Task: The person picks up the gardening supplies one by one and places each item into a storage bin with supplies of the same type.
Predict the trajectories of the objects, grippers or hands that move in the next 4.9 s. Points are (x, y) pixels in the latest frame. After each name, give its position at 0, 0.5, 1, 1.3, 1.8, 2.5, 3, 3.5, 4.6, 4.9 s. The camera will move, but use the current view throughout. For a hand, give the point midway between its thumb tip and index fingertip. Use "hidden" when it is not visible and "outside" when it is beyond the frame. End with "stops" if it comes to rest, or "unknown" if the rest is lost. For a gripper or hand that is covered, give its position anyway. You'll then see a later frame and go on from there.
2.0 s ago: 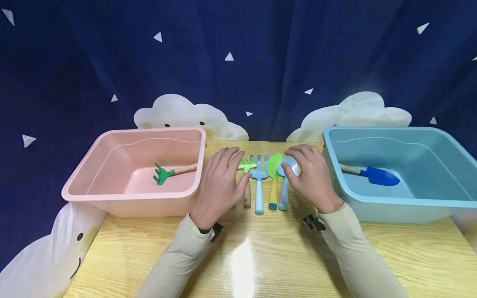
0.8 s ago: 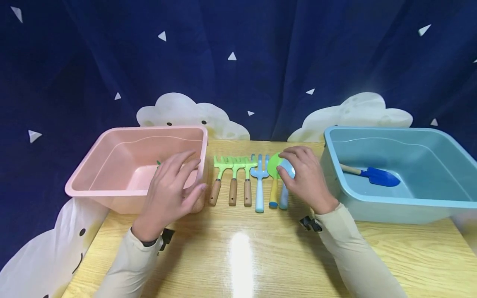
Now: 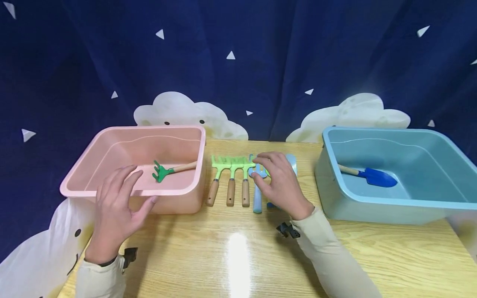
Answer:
right hand: (255, 168) (243, 171) (242, 173) (243, 173) (240, 173) (228, 180) (216, 185) (214, 189) (213, 185) (215, 184)

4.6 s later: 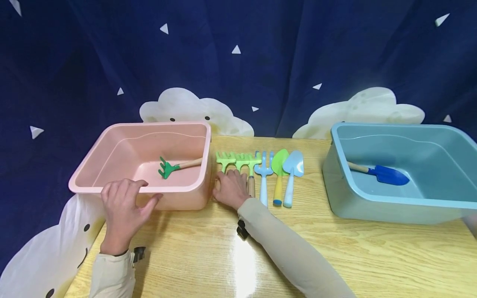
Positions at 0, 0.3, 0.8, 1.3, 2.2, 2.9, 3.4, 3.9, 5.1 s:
light green toy rake with wooden handle: (222, 173) (221, 171) (222, 172) (223, 170) (225, 171) (224, 163) (235, 152) (241, 152) (216, 128)
right hand: (218, 182) (220, 181) (223, 180) (227, 179) (228, 173) (228, 169) (238, 160) (245, 160) (223, 140)

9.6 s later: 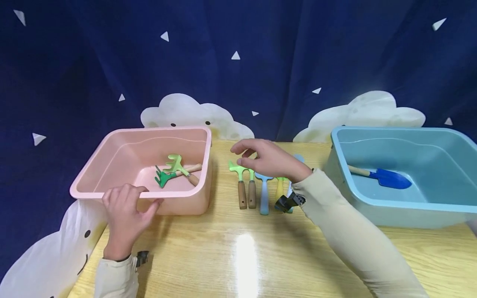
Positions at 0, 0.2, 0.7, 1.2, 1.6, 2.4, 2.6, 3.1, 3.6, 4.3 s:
right hand: (237, 157) (243, 167) (248, 187) (246, 184) (241, 183) (239, 185) (238, 184) (238, 188) (238, 183) (236, 184)

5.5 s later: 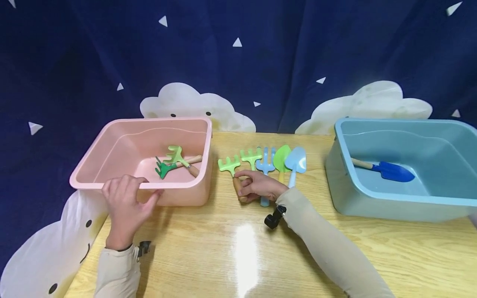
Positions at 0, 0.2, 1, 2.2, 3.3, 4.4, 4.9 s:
light green toy rake with wooden handle: (235, 177) (235, 177) (236, 177) (245, 165) (236, 147) (221, 124) (213, 124)
right hand: (238, 184) (238, 185) (239, 185) (249, 173) (243, 158) (231, 139) (226, 140)

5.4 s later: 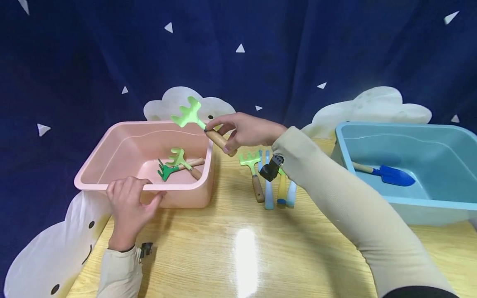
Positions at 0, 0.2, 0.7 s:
light green toy rake with wooden handle: (205, 128) (198, 125) (181, 122)
right hand: (217, 141) (211, 137) (194, 133)

